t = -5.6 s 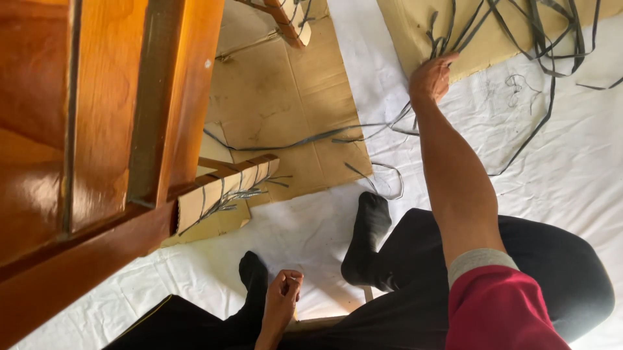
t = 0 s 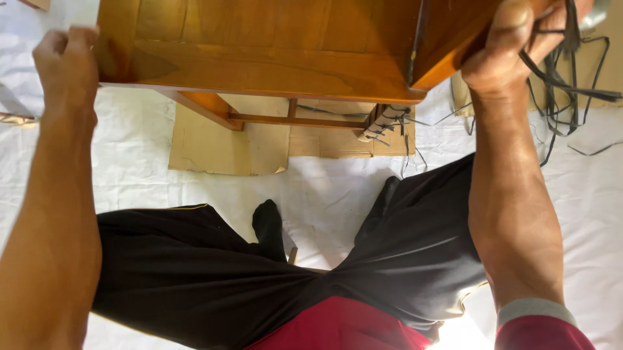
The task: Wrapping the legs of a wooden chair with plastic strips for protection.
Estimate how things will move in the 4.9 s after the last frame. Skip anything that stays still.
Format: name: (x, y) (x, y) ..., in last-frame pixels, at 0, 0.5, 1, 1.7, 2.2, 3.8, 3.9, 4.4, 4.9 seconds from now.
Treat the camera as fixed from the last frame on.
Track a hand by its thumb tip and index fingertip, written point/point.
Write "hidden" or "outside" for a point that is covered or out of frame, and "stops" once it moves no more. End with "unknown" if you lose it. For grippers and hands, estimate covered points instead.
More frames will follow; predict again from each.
wooden chair: (282, 44) (306, 46) (292, 26) (253, 74) stops
bunch of dark plastic strips: (567, 44) hidden hidden hidden (416, 123) hidden hidden (553, 66) (525, 67)
notched folded cardboard strip: hidden hidden hidden hidden hidden (553, 78) (557, 76) (558, 36) (546, 49)
left hand: (87, 31)/(89, 38) (111, 13)/(109, 26) (117, 6)/(114, 32) (277, 59)/outside (317, 83)/(347, 18) (433, 169)/(372, 163) (431, 172)/(372, 165) (424, 180)/(366, 171) (426, 176)/(367, 171)
right hand: (507, 24)/outside (530, 20)/(541, 3) unknown

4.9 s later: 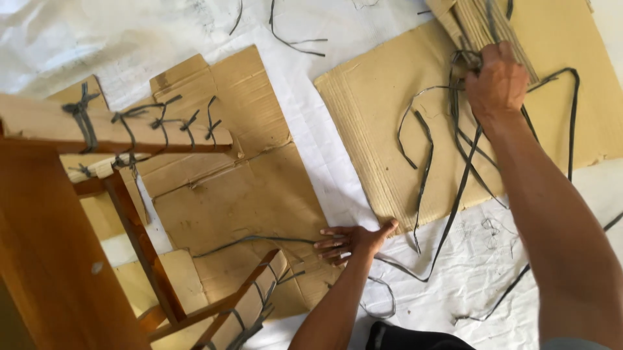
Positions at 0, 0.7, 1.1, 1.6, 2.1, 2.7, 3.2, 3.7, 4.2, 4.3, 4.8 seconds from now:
bunch of dark plastic strips: (471, 60) outside outside outside (229, 336) (251, 308) (193, 345) stops
notched folded cardboard strip: (492, 29) (430, 226) outside (224, 320) (206, 315) (179, 304) (178, 303) (172, 297) (168, 267) (171, 258) (171, 242)
folded cardboard sleeve: (456, 24) (405, 320) outside outside outside outside stops
left hand: (391, 222)/(321, 234) (307, 300)/(302, 275) outside/(253, 349) (215, 334)/(209, 326) (195, 333)/(197, 309) (176, 317)/(176, 297) (174, 319)/(172, 288) (171, 314)/(170, 289) (165, 281)/(167, 251) (168, 272)/(173, 245) (167, 245)/(168, 233)
right hand: (467, 77)/(482, 65) (542, 331)/(553, 318) outside (255, 305)/(274, 295) (270, 270)/(280, 264) (297, 256)/(297, 241) (274, 283)/(269, 261) (284, 284)/(283, 274) (246, 297)/(255, 291) (237, 300)/(249, 297) (238, 302)/(252, 299)

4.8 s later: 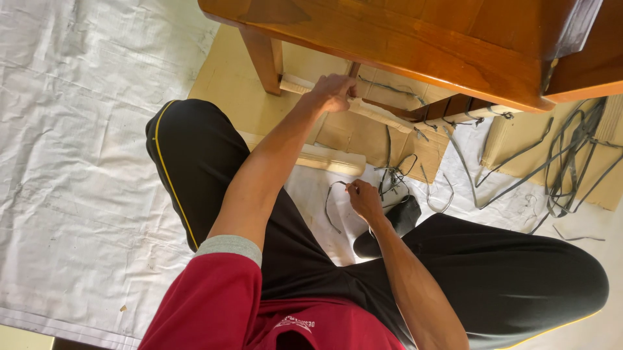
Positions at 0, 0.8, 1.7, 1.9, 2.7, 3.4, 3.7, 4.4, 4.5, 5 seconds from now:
folded cardboard sleeve: (304, 157) (304, 157) (304, 157) (304, 157) (304, 157) (299, 156) (297, 157) (265, 103) (266, 91) (268, 57)
left hand: (343, 102)/(352, 95) (341, 85)/(351, 85) (347, 97)/(347, 81) (343, 108)/(346, 87) (357, 156)/(365, 141) (320, 152)/(319, 134) (316, 159)/(319, 146) (278, 108)/(273, 86) (275, 97)/(271, 71) (280, 63)/(257, 34)
right hand: (348, 184)/(348, 191) (346, 184)/(346, 189) (349, 177)/(347, 182) (366, 162)/(358, 168) (372, 156)/(363, 160) (401, 161)/(395, 159) (400, 171)/(407, 165) (368, 164)/(364, 160) stops

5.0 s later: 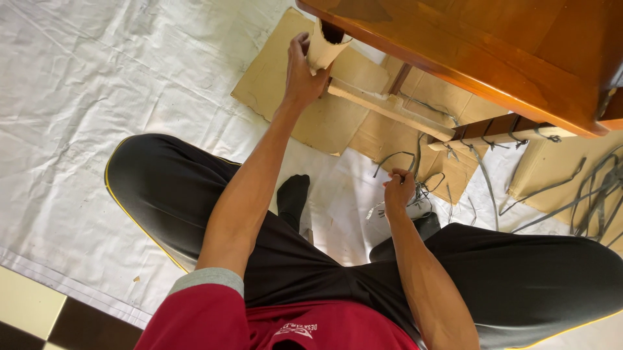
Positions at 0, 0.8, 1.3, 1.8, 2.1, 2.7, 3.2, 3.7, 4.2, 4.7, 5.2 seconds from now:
bunch of dark plastic strips: (421, 192) (421, 192) (421, 192) (421, 192) (421, 192) (431, 193) (503, 195) (537, 197) (548, 195) (509, 183) (458, 184)
folded cardboard sleeve: (323, 53) (326, 47) (323, 50) (327, 45) (335, 48) (325, 57) (308, 42) stops
single dark plastic strip: (550, 187) (550, 187) (550, 187) (550, 187) (550, 187) (550, 187) (550, 187) (550, 187) (571, 188) (540, 150) (490, 157)
left hand: (328, 62)/(311, 32) (335, 72)/(306, 30) (340, 76)/(303, 33) (341, 58)/(315, 19) (345, 60)/(320, 20) (346, 82)/(316, 37) (351, 101)/(326, 62) (334, 133)/(307, 95) (333, 142)/(305, 106) (327, 147)/(303, 111) (328, 147)/(304, 112)
right hand: (398, 176)/(394, 170) (398, 175)/(395, 170) (410, 176)/(410, 171) (465, 186)/(467, 184) (450, 191)/(469, 194) (410, 194)/(425, 191) (481, 189)/(488, 191) (506, 194)/(514, 210) (510, 191)/(506, 195) (467, 178)/(462, 181) (425, 177)/(428, 181)

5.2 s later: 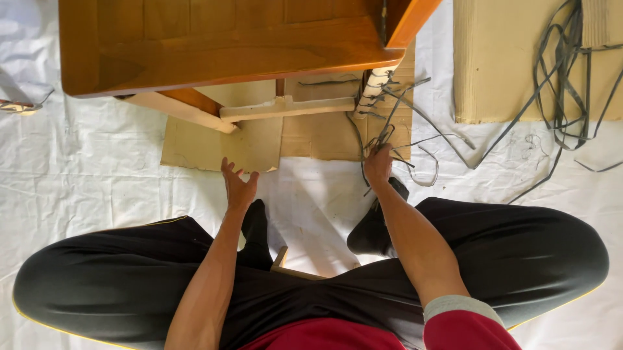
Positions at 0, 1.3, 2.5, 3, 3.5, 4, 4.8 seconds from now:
bunch of dark plastic strips: (380, 144) (225, 167) (249, 191) (215, 176) (280, 131) (271, 151) (242, 170)
single dark plastic strip: (397, 102) (174, 147) (191, 172) (126, 148) (234, 116) (226, 119) hidden
left hand: (257, 172)/(225, 156) (327, 255)/(321, 250) (277, 278)/(283, 275) unknown
right hand: (374, 146)/(381, 147) (245, 175)/(254, 169) (273, 213)/(270, 202) (235, 189)/(239, 179) (290, 149)/(295, 141) (278, 166)/(284, 158) (287, 109)/(281, 114)

